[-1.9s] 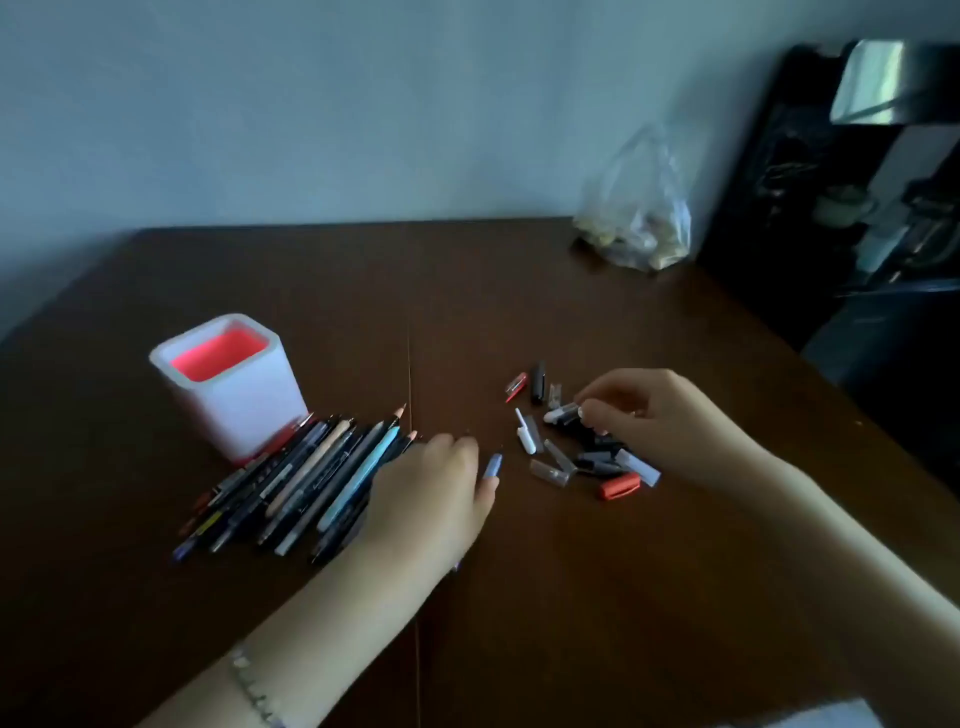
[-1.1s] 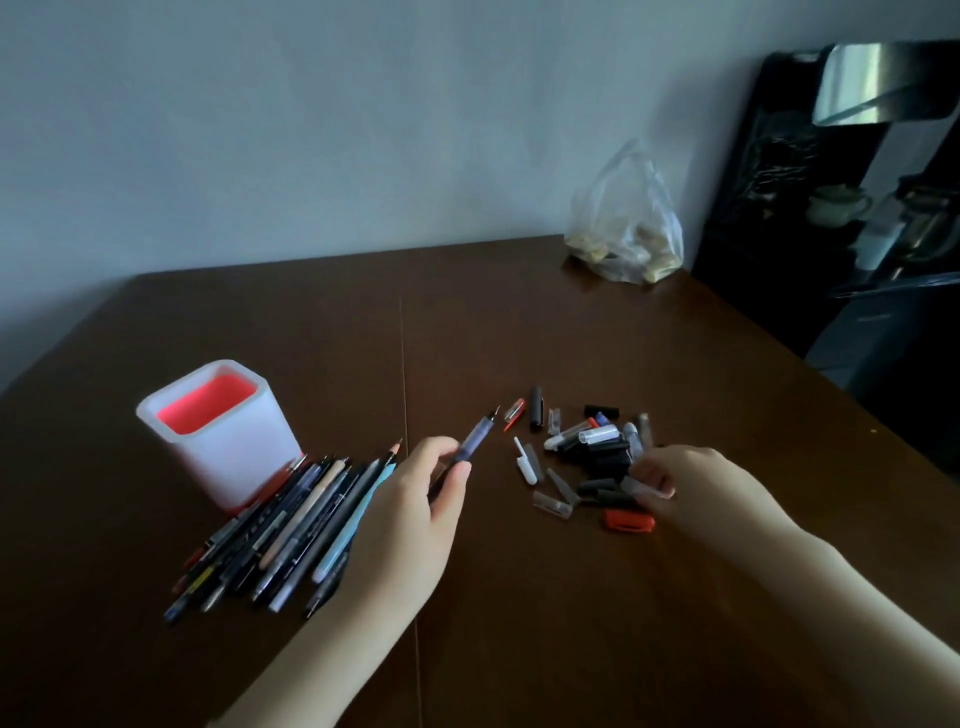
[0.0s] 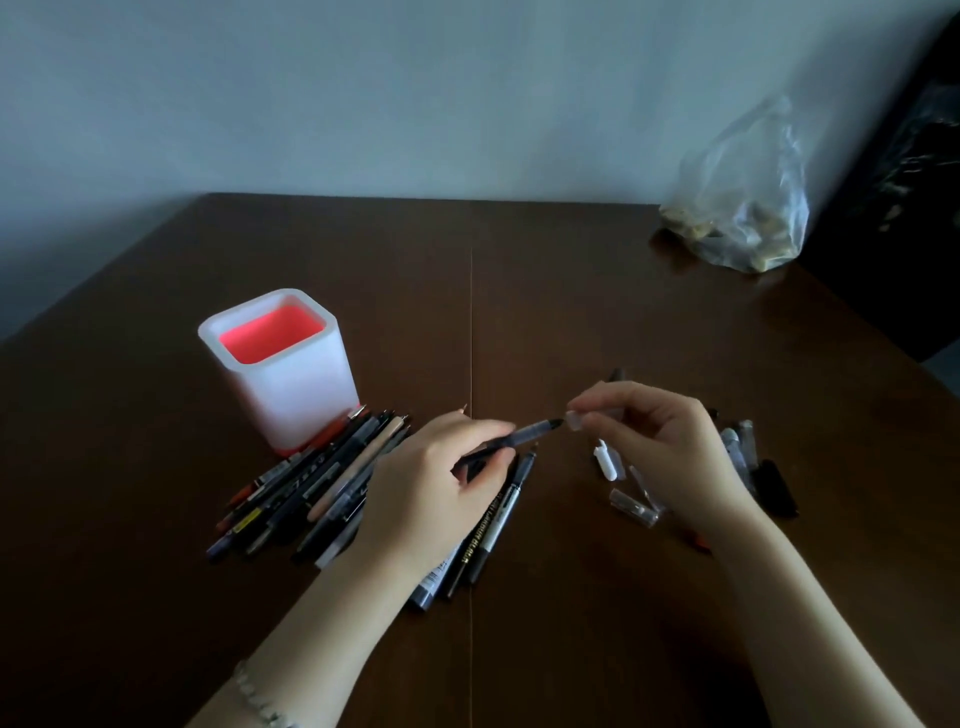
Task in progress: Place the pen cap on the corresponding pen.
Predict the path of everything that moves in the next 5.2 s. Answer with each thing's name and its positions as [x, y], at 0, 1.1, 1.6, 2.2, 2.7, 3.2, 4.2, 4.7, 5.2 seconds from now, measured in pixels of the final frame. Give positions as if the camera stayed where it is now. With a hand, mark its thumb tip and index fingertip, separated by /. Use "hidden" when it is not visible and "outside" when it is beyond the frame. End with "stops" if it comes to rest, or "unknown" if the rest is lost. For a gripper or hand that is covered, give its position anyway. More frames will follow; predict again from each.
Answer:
dark blue rollerball pen: [495, 446] [532, 499] [537, 512] [532, 371] [501, 374] stops
frosted bluish pen cap: [581, 419] [573, 440] [564, 475] [559, 365] stops
gel pen with gray grip: [502, 516] [502, 516] [502, 516] [502, 516] [568, 477] [540, 449] [529, 435] [525, 431] [505, 424]
black gel pen cap: [621, 394] [621, 394] [621, 394] [621, 394] [621, 394] [621, 394] [621, 394] [621, 394] [621, 370]
left hand: [510, 445]/[518, 425] [564, 484]/[561, 470] [558, 513]/[538, 499] [537, 364]/[525, 352] [543, 519]/[532, 514] [535, 450]/[531, 451] [539, 436]/[541, 425] [537, 428]/[536, 417] [513, 432]/[517, 423]
right hand: [575, 418]/[570, 405] [578, 409]/[576, 392] [699, 504]/[694, 496] [712, 494]/[706, 481] [738, 510]/[721, 488] [716, 419]/[741, 424] [729, 443]/[721, 438] [629, 390]/[632, 386] [621, 363]/[598, 360]

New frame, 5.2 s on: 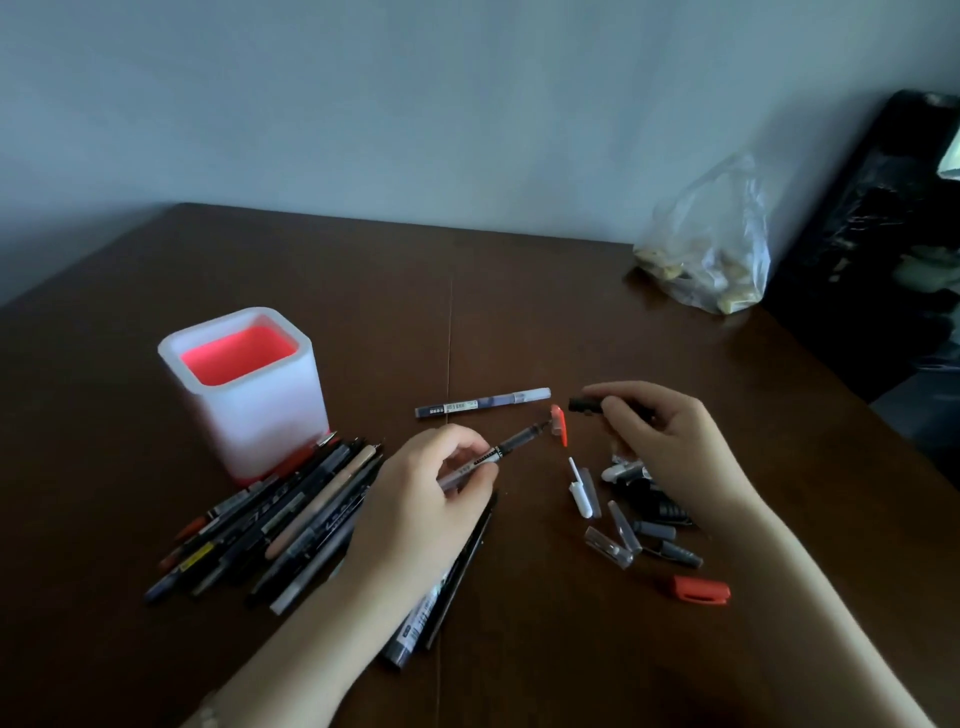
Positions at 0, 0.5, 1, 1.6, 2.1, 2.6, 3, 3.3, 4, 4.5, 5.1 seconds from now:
gel pen with gray grip: [483, 459] [498, 477] [505, 488] [512, 412] [475, 419] stops
black gel pen cap: [600, 407] [595, 448] [549, 481] [575, 398] [530, 410] stops
thin black pen: [462, 570] [462, 570] [462, 570] [462, 570] [508, 511] [524, 499] [518, 500] [511, 497] [512, 497] [540, 513] [533, 511]
wide black marker cap: hidden hidden hidden hidden hidden hidden hidden [677, 495] [651, 531] stops
wide black marker cap: [760, 535] [760, 535] [760, 535] [760, 535] [760, 535] hidden hidden hidden hidden [756, 533] [710, 546]
left hand: [490, 466]/[495, 457] [515, 476]/[519, 468] [520, 489]/[522, 483] [514, 488]/[501, 489] [515, 524]/[494, 517] [545, 502]/[530, 489] [541, 499]/[528, 492] [525, 506]/[520, 493] [532, 501]/[514, 493] [552, 526]/[543, 508] [554, 514]/[537, 504]
right hand: [599, 399]/[577, 395] [601, 436]/[588, 441] [547, 479]/[533, 475] [555, 399]/[545, 388] [714, 463]/[700, 454] [630, 481]/[619, 466] [620, 495]/[613, 476] [659, 496]/[646, 489] [660, 488]/[648, 454] [772, 528]/[774, 491] [698, 505]/[697, 492]

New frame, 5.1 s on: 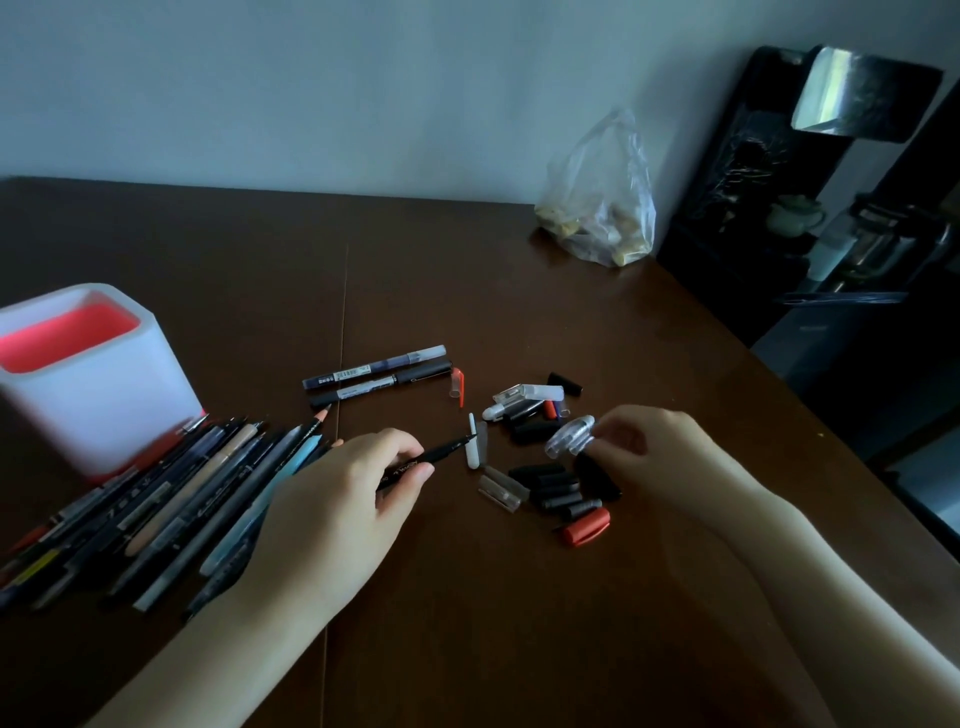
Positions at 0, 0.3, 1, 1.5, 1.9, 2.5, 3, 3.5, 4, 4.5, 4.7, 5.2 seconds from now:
thin black pen: [408, 465] [405, 460] [375, 440] [379, 458] [385, 471] [391, 360] [388, 371] stops
small black pen cap: [564, 384] [564, 381] [467, 408] [441, 440] [445, 464] [447, 344] [445, 360] stops
whiteboard marker: [229, 601] [229, 601] [229, 601] [229, 601] [229, 601] [229, 601] [343, 477] [371, 464] [356, 466] [362, 469] [362, 475] [407, 481]
wide black marker cap: [537, 474] [537, 474] [537, 474] [537, 474] [537, 474] [537, 474] [537, 474] [534, 468] [545, 425] [466, 438] [458, 449] [461, 470]
left hand: [436, 467]/[423, 460] [430, 472]/[420, 461] [406, 441]/[405, 434] [410, 456]/[415, 447] [408, 470]/[415, 467] [382, 481]/[342, 477] [401, 443]/[381, 441] [420, 457]/[408, 435] [418, 456]/[410, 442] [418, 464]/[422, 447] [417, 468]/[419, 451] [441, 475]/[445, 470]
right hand: [583, 442]/[583, 431] [574, 374]/[563, 355] [470, 412]/[453, 389] [453, 440]/[430, 427] [434, 472]/[404, 456] [441, 342]/[429, 337] [600, 421]/[587, 409] [521, 473]/[520, 447] [527, 430]/[525, 402] [468, 435]/[448, 420] [455, 453]/[434, 430] [463, 475]/[450, 448]

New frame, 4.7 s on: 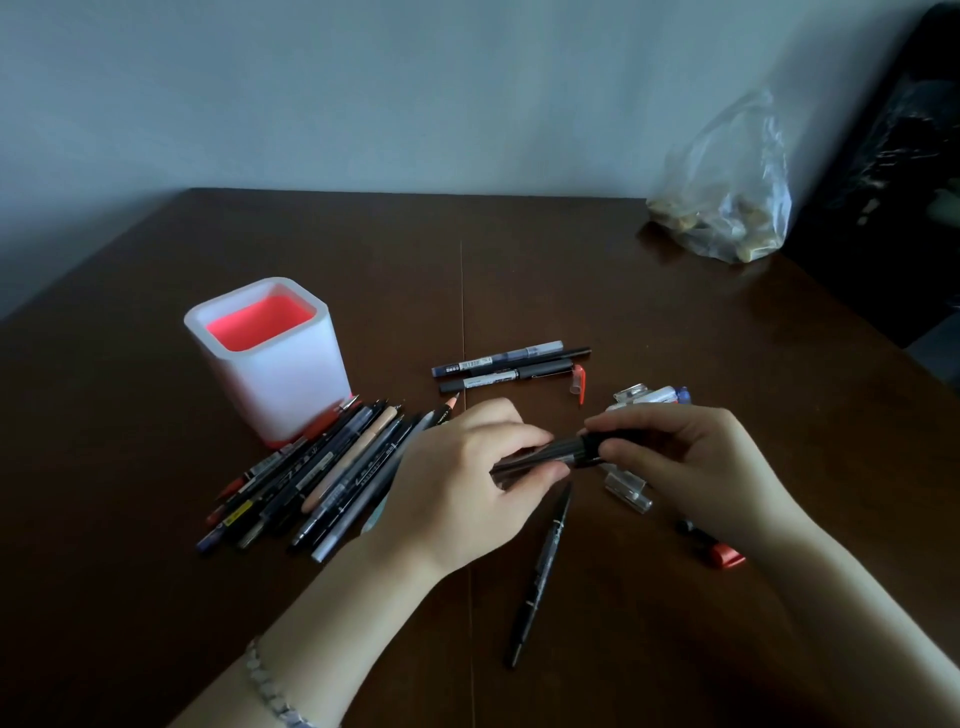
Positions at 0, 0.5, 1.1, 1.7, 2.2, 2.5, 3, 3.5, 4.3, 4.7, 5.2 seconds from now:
whiteboard marker: [533, 459] [577, 468] [626, 339] [495, 341] stops
wide black marker cap: [612, 443] [618, 463] [700, 351] [552, 343] stops
black twin-tip marker: [540, 573] [540, 573] [543, 492] [517, 439] [537, 451] [519, 439] [511, 432] [517, 435] [578, 343] [511, 364] [537, 388]
slim black marker cap: [651, 471] [651, 471] [651, 471] [651, 471] [651, 471] [637, 440] [614, 385] [581, 409] [643, 350] [554, 355] [577, 372]
translucent gray pen: hidden hidden hidden hidden hidden hidden hidden hidden [433, 501] [433, 501] [462, 473]
left hand: [567, 458]/[561, 442] [587, 467]/[590, 462] [566, 476]/[538, 471] [540, 437]/[533, 420] [538, 466]/[536, 449] [525, 450]/[522, 436] [532, 433]/[522, 426] [537, 425]/[532, 424] [449, 398]/[447, 380] [478, 445]/[452, 422] unknown
right hand: [597, 447]/[585, 423] [612, 469]/[604, 440] [702, 339]/[698, 313] [584, 332]/[552, 336] [673, 450]/[655, 427] [636, 436]/[609, 392] [619, 380]/[630, 363] [587, 415]/[592, 387] [618, 351]/[607, 341] [562, 341]/[556, 320] [697, 438]/[680, 425]

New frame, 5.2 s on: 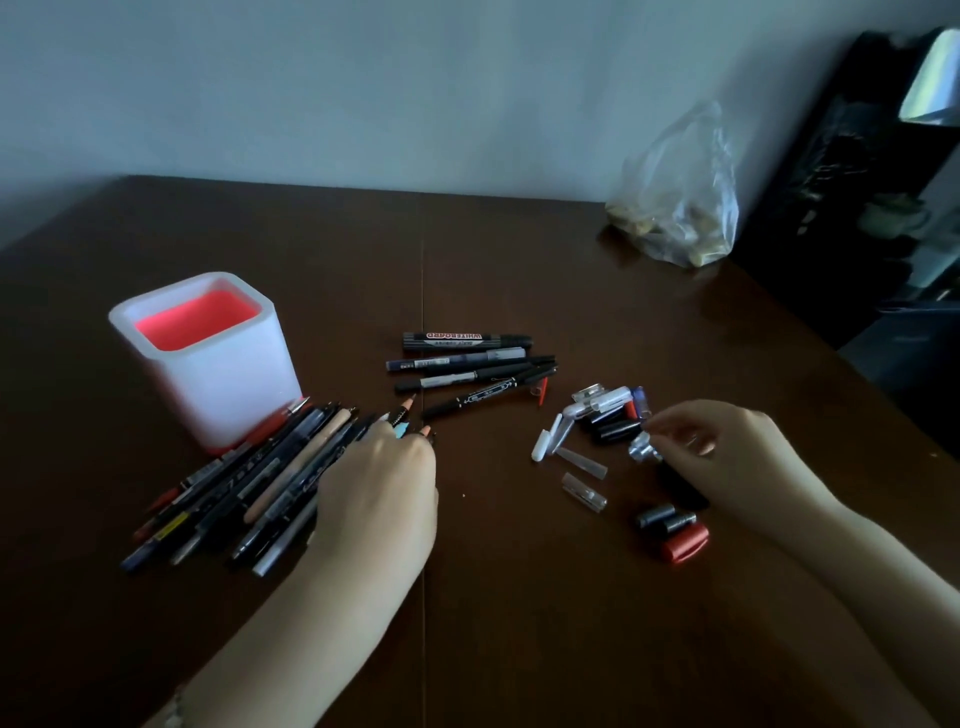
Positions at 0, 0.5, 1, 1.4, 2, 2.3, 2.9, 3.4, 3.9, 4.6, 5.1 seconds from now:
translucent gray pen: [417, 477] [446, 449] [442, 429] [459, 442] [500, 431] [504, 416] [501, 434] [489, 427] [485, 427] [494, 431] [518, 440]
clear pen cap with clip: [583, 492] [583, 492] [583, 492] [583, 492] [583, 492] [583, 492] [583, 492] [583, 492] [583, 492] [576, 493] [600, 421]
frosted tapered pen cap: [559, 435] [557, 433] [569, 445] [580, 456] [600, 477] stops
right hand: [649, 436]/[634, 424] [570, 427]/[546, 425] [579, 392]/[565, 380] [600, 419]/[572, 394] [645, 385]/[621, 378] [614, 402]/[598, 396] [650, 399]/[629, 391] [601, 392]/[584, 385] [623, 419]/[608, 402] [557, 484]/[556, 477] [611, 412]/[598, 400]

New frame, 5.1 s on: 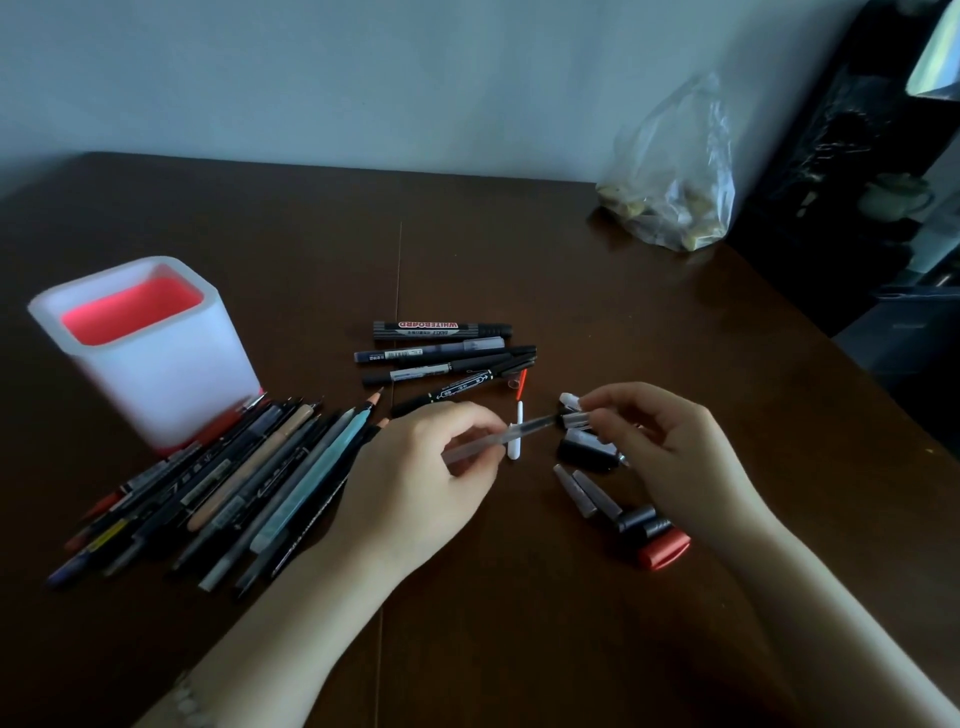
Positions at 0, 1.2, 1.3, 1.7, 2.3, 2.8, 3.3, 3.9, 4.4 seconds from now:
translucent gray pen: [486, 441] [540, 493] [542, 496] [486, 427] [473, 428] [471, 426] [470, 422] [473, 421] [478, 412]
clear pen cap with clip: [578, 419] [561, 493] [564, 496] [642, 436] [626, 483] [626, 483] [626, 483] [626, 483] hidden
small clear pen cap: hidden hidden hidden hidden hidden hidden [554, 379] [544, 387] [521, 395]
frosted tapered pen cap: [574, 491] [574, 491] [574, 491] [574, 491] [574, 491] [565, 517] [534, 607] stops
left hand: [504, 446]/[519, 432] [554, 495]/[567, 489] [553, 495]/[570, 487] [495, 428]/[498, 423] [479, 432]/[486, 425] [481, 427]/[486, 417] [484, 420]/[489, 408] [491, 418]/[495, 407] [474, 408]/[484, 400]
right hand: [589, 410]/[574, 398] [557, 493]/[534, 470] [560, 503]/[533, 469] [640, 434]/[626, 412] [608, 388]/[581, 380] [587, 387]/[566, 370] [558, 373]/[557, 351] [550, 387]/[550, 358] [522, 399]/[519, 366]

